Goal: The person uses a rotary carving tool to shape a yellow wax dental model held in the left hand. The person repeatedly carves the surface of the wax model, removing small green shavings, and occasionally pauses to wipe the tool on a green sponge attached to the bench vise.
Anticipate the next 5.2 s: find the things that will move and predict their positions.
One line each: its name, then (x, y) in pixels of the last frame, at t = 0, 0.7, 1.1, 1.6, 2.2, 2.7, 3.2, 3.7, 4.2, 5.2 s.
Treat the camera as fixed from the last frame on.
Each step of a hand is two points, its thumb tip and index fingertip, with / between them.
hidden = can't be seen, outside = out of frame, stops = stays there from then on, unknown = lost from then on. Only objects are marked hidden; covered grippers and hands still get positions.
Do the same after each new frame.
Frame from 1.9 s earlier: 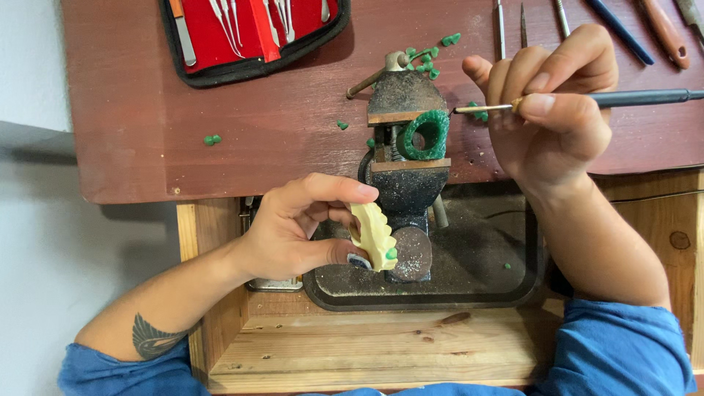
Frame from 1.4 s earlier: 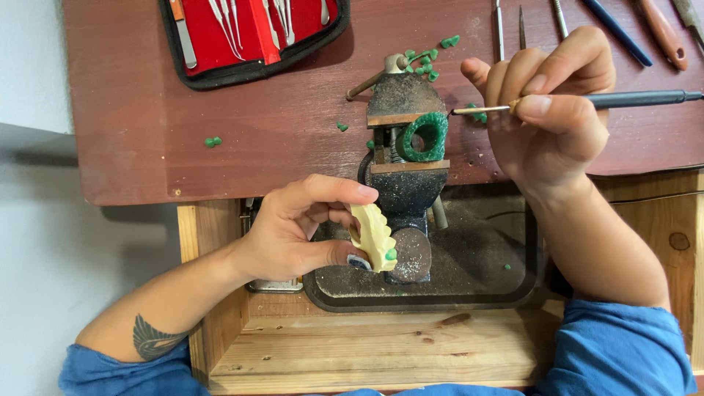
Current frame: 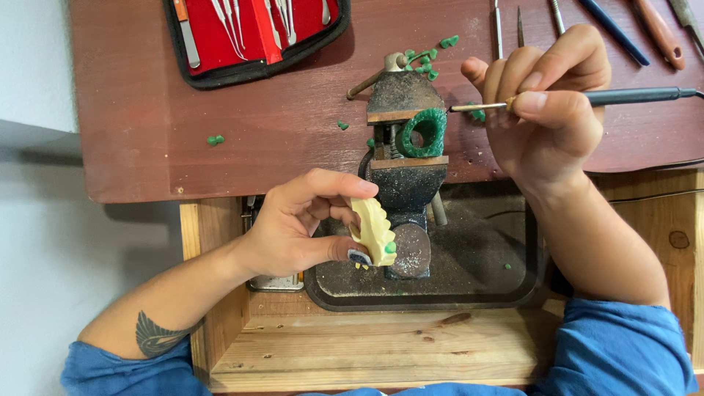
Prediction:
corded wax carving pen: (600, 98) (599, 98) (600, 98) (600, 97) (596, 174) (548, 239) (538, 241) stops
right hand: (520, 105)/(541, 91) (520, 106)/(540, 91) (522, 104)/(542, 91) (522, 104)/(540, 92) (527, 197)/(543, 178) (468, 248)/(496, 239) (460, 254)/(483, 246) stops

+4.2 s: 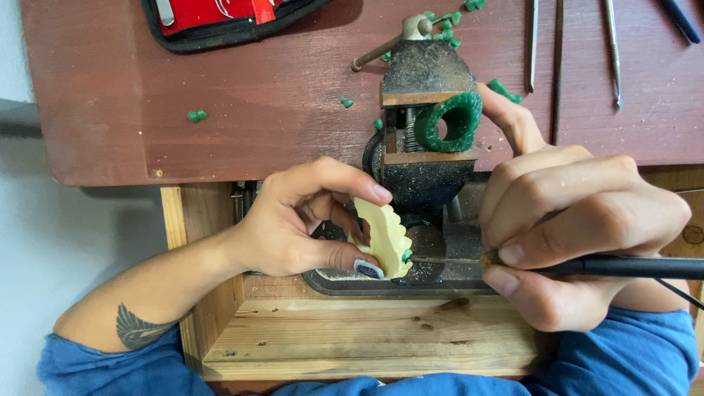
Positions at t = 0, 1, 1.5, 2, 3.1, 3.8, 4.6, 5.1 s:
right hand: (489, 268)/(523, 263) (495, 271)/(524, 264) (494, 265)/(522, 261) (496, 267)/(525, 259) (495, 264)/(522, 260) (491, 257)/(525, 252) stops

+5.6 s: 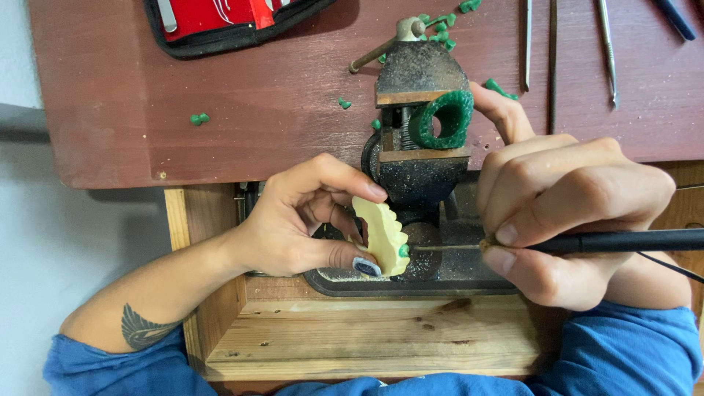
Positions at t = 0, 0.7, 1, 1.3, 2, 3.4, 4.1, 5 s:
yellow dental model: (383, 235) (383, 235) (383, 236) (383, 235) (382, 236) (382, 235) (381, 239) (333, 236)
corded wax carving pen: (585, 242) (583, 245) (578, 245) (579, 242) (578, 242) (582, 241) (597, 234) (658, 86)
left hand: (362, 262)/(374, 195) (361, 263)/(376, 195) (361, 263)/(376, 195) (363, 263)/(374, 195) (363, 265)/(376, 195) (363, 263)/(375, 196) (360, 258)/(370, 200) (333, 250)/(288, 242)
right hand: (487, 248)/(520, 242) (484, 249)/(516, 244) (479, 249)/(514, 245) (482, 249)/(516, 243) (482, 248)/(513, 243) (483, 249)/(517, 244) (507, 249)/(532, 232) (570, 85)/(597, 68)

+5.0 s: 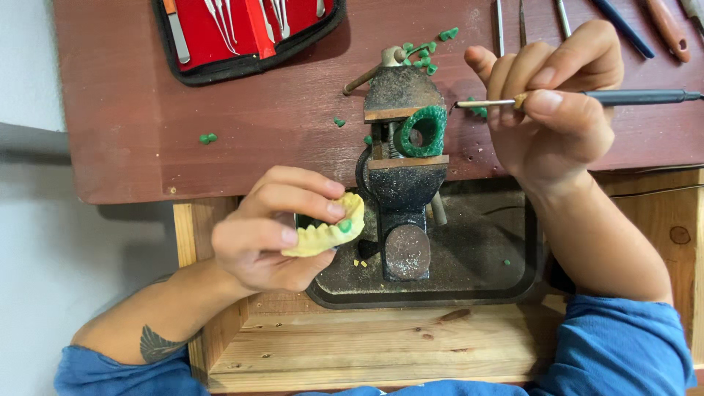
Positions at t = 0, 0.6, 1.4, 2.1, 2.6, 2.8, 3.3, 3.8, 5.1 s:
yellow dental model: (330, 234) (370, 241) (382, 237) stops
corded wax carving pen: (603, 98) (600, 97) (602, 98) (604, 98) (604, 101) (604, 100) (604, 100) (606, 101) (569, 222)
left hand: (330, 248)/(289, 238) (360, 273)/(337, 266) (390, 294)/(357, 239) (384, 291)/(363, 217) (383, 297)/(364, 216) (383, 296)/(365, 217) (383, 295)/(365, 215) (383, 295)/(366, 214) (388, 292)/(369, 213)
right hand: (531, 99)/(553, 85) (525, 100)/(545, 86) (523, 101)/(546, 88) (521, 100)/(545, 88) (520, 104)/(544, 91) (519, 104)/(548, 91) (521, 102)/(549, 89) (525, 102)/(548, 89) (485, 230)/(508, 226)

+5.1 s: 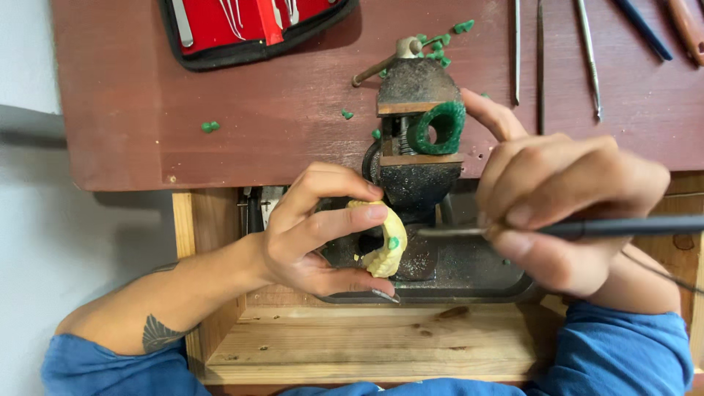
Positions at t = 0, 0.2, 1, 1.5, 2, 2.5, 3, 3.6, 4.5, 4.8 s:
corded wax carving pen: (588, 229) (568, 248) (552, 245) (552, 247) (554, 247) (556, 245) (556, 246) (551, 248) (570, 230) (623, 148)
left hand: (393, 291)/(377, 211) (390, 293)/(381, 212) (390, 292)/(384, 208) (389, 293)/(383, 209) (389, 293)/(384, 209) (390, 293)/(382, 209) (390, 299)/(379, 209) (388, 305)/(381, 208) (394, 298)/(382, 211) (387, 288)/(383, 214)
right hand: (499, 234)/(523, 230) (483, 250)/(510, 241) (468, 249)/(492, 242) (470, 245)/(497, 244) (473, 244)/(500, 243) (474, 245)/(503, 240) (471, 249)/(493, 241) (468, 251)/(495, 245) (488, 231)/(519, 222) (566, 155)/(586, 132)

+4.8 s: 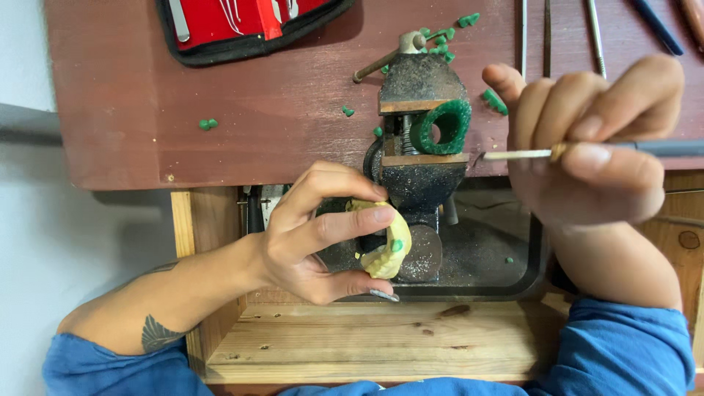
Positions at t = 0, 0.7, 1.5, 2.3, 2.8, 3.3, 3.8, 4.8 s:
corded wax carving pen: (638, 148) (637, 100) (636, 103) (638, 102) (638, 102) (639, 104) (638, 102) (654, 110)
right hand: (578, 155)/(598, 132) (555, 105)/(575, 87) (555, 104)/(576, 88) (555, 102)/(577, 89) (553, 103)/(577, 89) (555, 105)/(580, 91) (552, 107)/(577, 89) (568, 116)/(593, 97)

